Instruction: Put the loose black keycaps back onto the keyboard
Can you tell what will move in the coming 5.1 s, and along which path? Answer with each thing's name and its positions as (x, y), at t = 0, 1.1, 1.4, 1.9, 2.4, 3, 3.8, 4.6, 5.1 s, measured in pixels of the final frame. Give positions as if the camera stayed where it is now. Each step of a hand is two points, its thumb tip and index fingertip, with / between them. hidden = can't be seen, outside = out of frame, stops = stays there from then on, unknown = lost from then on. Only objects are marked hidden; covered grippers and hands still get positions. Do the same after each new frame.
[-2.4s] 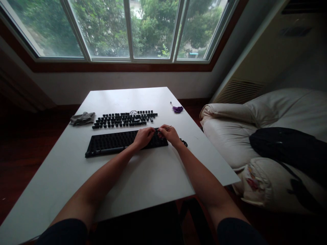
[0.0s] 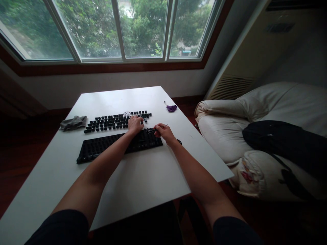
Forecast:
left hand: (143, 124)/(143, 122) (153, 146)/(153, 142) (152, 146)/(152, 142) (152, 146)/(151, 141) (152, 146)/(151, 141) (151, 146)/(150, 141) (151, 146)/(150, 141) (150, 141)/(149, 138) (149, 139)/(150, 136)
right hand: (155, 126)/(154, 129) (155, 128)/(157, 132) (155, 127)/(157, 131) (153, 131)/(155, 134) (156, 134)/(158, 136) (153, 136)/(155, 136) (156, 132)/(159, 135) (151, 131)/(154, 134) (152, 128)/(155, 132)

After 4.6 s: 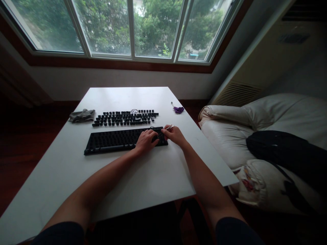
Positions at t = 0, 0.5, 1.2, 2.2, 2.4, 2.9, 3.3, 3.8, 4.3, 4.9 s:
left hand: (158, 140)/(158, 137) (158, 138)/(159, 135) (157, 135)/(158, 132) stops

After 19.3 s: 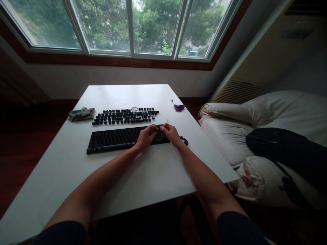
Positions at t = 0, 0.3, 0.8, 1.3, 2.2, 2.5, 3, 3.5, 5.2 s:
wire keycap puller: (163, 127) (163, 127) (165, 126) (166, 125) (167, 125) (168, 124) (168, 125) (172, 124) (152, 127)
black keycap: (156, 131) (156, 131) (148, 121) (144, 120) (145, 121) (153, 120) (153, 120) (153, 119) hidden
left hand: (156, 133)/(157, 130) (156, 133)/(157, 129) (149, 123)/(149, 120) (145, 121)/(144, 118) (146, 123)/(146, 121) (153, 122)/(153, 120) (154, 121)/(154, 119) (154, 121)/(155, 118) (90, 127)/(94, 127)
right hand: (161, 127)/(162, 130) (161, 127)/(162, 130) (163, 125)/(164, 128) (164, 124)/(165, 128) (165, 124)/(166, 127) (166, 124)/(166, 127) (165, 124)/(165, 127) (169, 123)/(169, 126) (148, 129)/(148, 130)

